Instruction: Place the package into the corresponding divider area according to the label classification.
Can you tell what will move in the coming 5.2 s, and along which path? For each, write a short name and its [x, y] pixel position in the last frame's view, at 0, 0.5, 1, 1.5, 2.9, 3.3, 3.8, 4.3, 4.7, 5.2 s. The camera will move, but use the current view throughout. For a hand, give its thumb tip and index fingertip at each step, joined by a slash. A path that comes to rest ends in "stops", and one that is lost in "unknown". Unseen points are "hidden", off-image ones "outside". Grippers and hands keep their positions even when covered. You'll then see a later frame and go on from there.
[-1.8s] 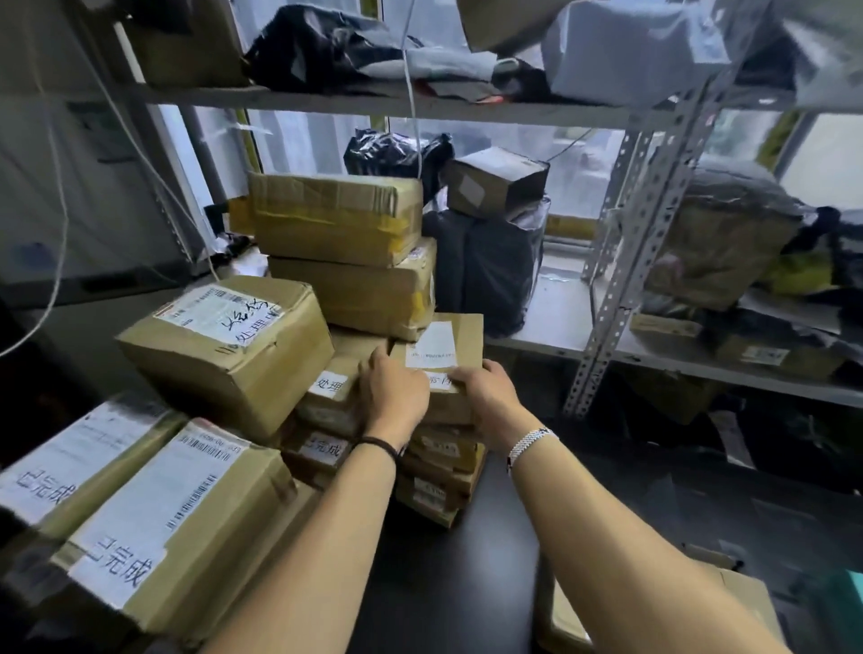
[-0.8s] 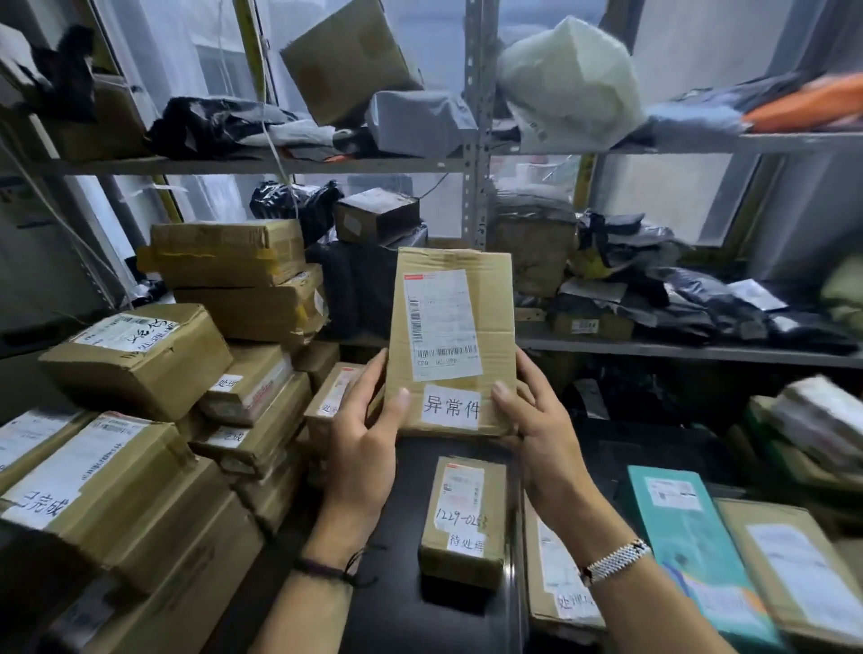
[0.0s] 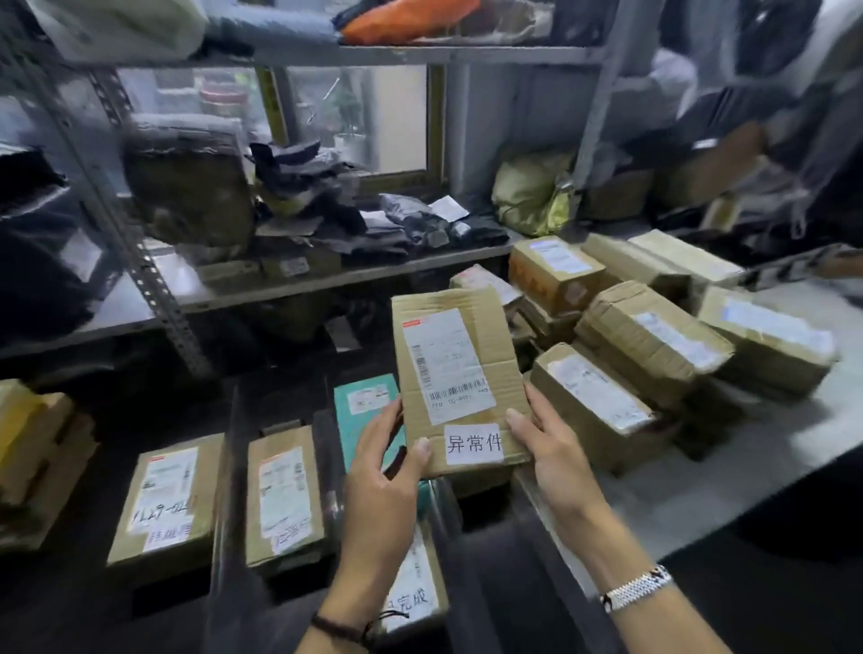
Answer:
large cardboard box labeled 异常件: [458, 378] [468, 384] [460, 399] [458, 393] hidden hidden [468, 394] stops
small yellow-taped box labeled 处理中: [13, 421] [13, 421] [13, 421] [13, 421] outside outside [147, 398] [302, 425] [277, 477] [265, 505]
left hand: [425, 437]/[408, 392] [469, 410]/[449, 383] [459, 419]/[453, 400] [455, 413]/[442, 394] outside outside [31, 450]/[53, 418] [232, 479]/[243, 452] [194, 532]/[206, 501] [181, 548]/[192, 518]
right hand: [505, 412]/[504, 374] [521, 386]/[508, 366] [507, 400]/[494, 390] [501, 391]/[497, 371] outside outside [146, 407]/[145, 359] [330, 447]/[324, 407] [291, 495]/[301, 448] [270, 508]/[279, 467]

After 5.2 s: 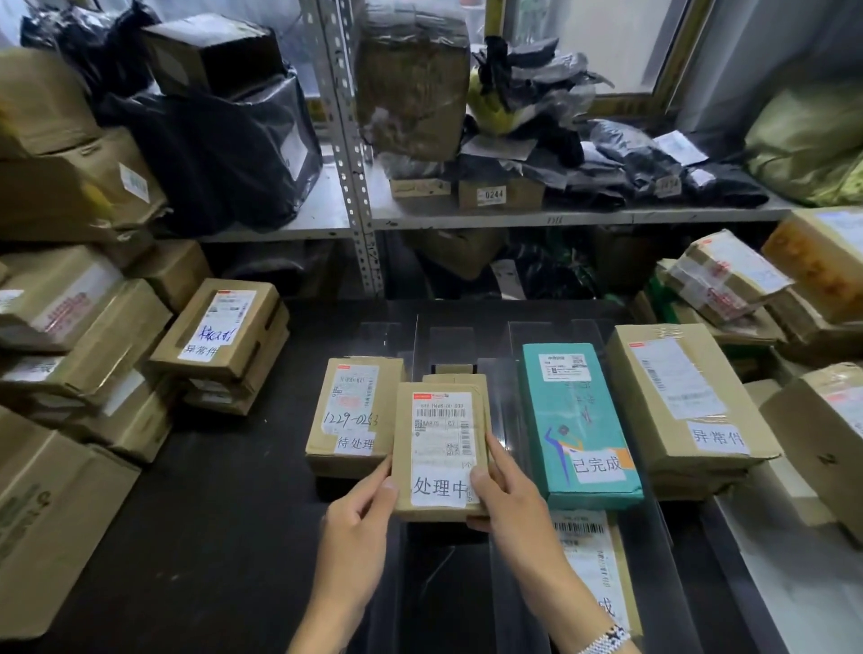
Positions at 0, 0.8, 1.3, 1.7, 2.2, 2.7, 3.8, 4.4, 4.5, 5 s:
small yellow-taped box labeled 处理中: [441, 448] [456, 400] stops
异常件 box with blue handwriting: [216, 328] [216, 328] [216, 328] [216, 328] [216, 328] [216, 328] [278, 270] outside outside outside
left hand: [390, 480]/[399, 451] [416, 418]/[420, 401] [421, 408]/[423, 392] [420, 406]/[427, 393] [389, 403]/[394, 413] [161, 355]/[153, 342] [230, 330]/[207, 276] [817, 606]/[778, 502] outside/[818, 552] outside/[766, 615]
right hand: [472, 467]/[480, 423] [487, 410]/[480, 380] [485, 405]/[481, 381] [485, 403]/[479, 379] [454, 392]/[473, 363] [211, 341]/[255, 326] [335, 304]/[331, 262] outside outside outside

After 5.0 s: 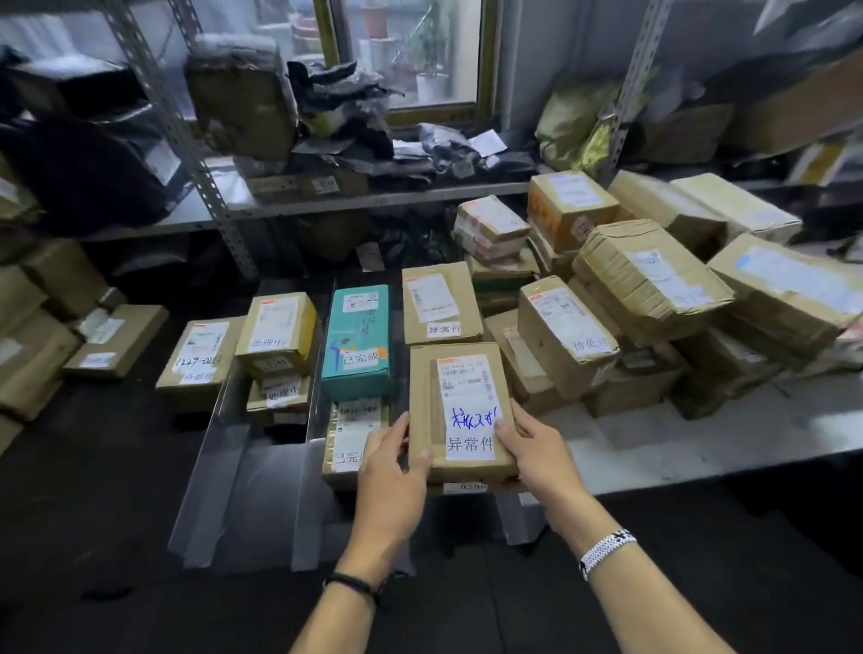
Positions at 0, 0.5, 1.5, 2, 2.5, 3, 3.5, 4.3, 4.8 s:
异常件 box with blue handwriting: [461, 411] [455, 424] [472, 425] stops
flat cardboard box labeled 待处理: [116, 338] [116, 338] [116, 338] [116, 338] [116, 338] [106, 342] [104, 324] [145, 465] [170, 461]
left hand: [425, 446]/[406, 407] [447, 468]/[443, 428] [297, 431]/[290, 409] outside [52, 375]/[46, 363] [98, 364]/[91, 355] [80, 352]/[70, 327] [103, 503]/[111, 469] [135, 491]/[140, 460]
right hand: [496, 421]/[486, 401] [480, 438]/[471, 415] [334, 413]/[334, 392] [35, 407]/[56, 387] [86, 360]/[111, 346] [110, 350]/[131, 351] [113, 338]/[132, 321] [139, 494]/[171, 471] [144, 490]/[184, 469]

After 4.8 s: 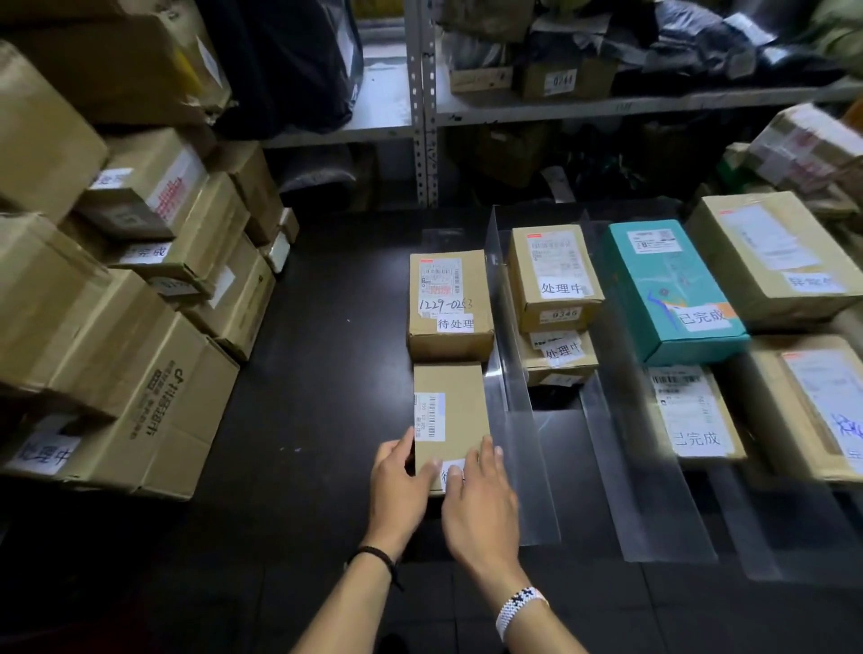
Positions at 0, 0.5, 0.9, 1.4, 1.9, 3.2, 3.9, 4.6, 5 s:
已完成 box with long shipping label: [40, 290] [40, 290] [40, 290] outside [187, 211] [747, 374] [706, 396] [715, 393] [715, 393]
left hand: [431, 458]/[421, 422] [378, 432]/[364, 412] outside outside [84, 255]/[33, 211] [774, 439]/[753, 366] [731, 449]/[685, 388] [428, 447]/[373, 391] outside
right hand: [459, 462]/[478, 436] [405, 430]/[420, 396] [23, 314]/[99, 277] outside [168, 144]/[215, 75] [817, 331]/[829, 284] [757, 364]/[739, 341] [499, 393]/[467, 359] [7, 362]/[101, 317]

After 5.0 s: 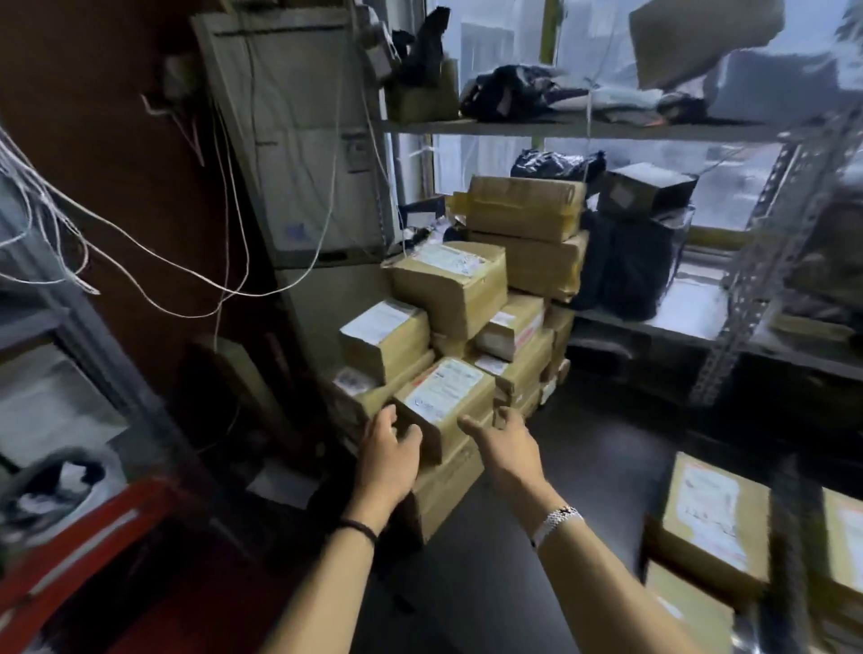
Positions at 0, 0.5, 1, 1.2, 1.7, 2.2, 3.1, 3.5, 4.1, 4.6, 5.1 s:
处理中 box with orange-striped label: [445, 401] [472, 414] [684, 494] outside outside outside outside outside stops
small taped box labeled 已完成: [384, 336] [384, 336] [384, 336] [384, 336] [384, 336] [384, 336] [384, 336] [384, 336] [385, 337] [397, 319] [607, 379]
left hand: [415, 429]/[396, 409] [438, 418]/[437, 415] [680, 545]/[669, 524] outside outside outside outside [629, 526]/[611, 501] [349, 308]/[344, 314] [362, 320]/[383, 322] [579, 406]/[599, 390]
right hand: [463, 416]/[493, 408] [484, 430]/[488, 395] [755, 536]/[770, 484] outside outside outside outside [693, 510]/[675, 495] [401, 335]/[429, 332] [413, 313]/[432, 306] [672, 415]/[660, 366]

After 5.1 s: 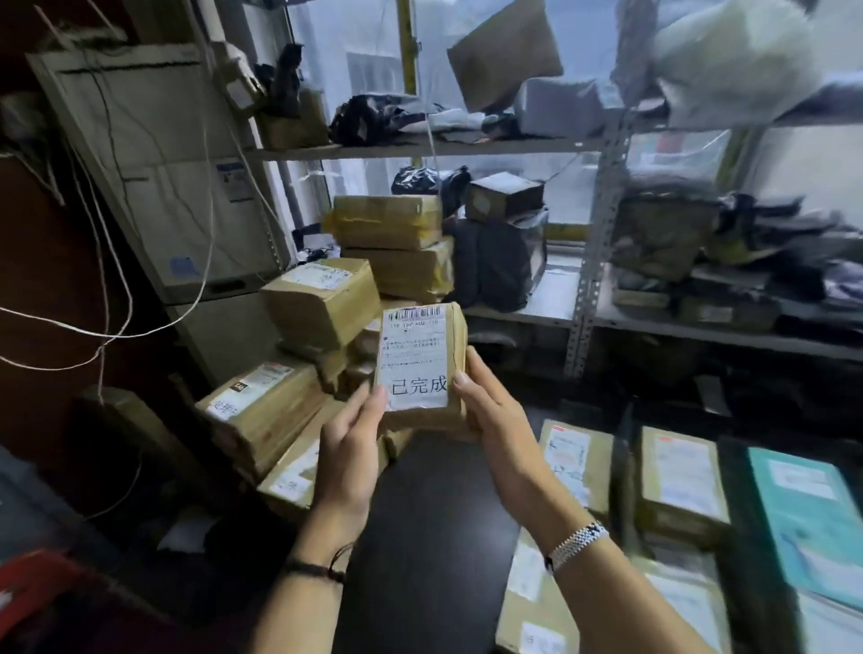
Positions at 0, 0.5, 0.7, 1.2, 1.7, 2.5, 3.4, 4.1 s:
small taped box labeled 已完成: [421, 361] [842, 599] outside outside outside outside outside outside
left hand: [381, 387]/[402, 372] [696, 566]/[712, 536] [731, 630]/[734, 591] outside/[747, 647] outside outside outside outside
right hand: [453, 381]/[447, 343] [838, 592]/[799, 523] outside/[840, 591] outside outside outside outside outside

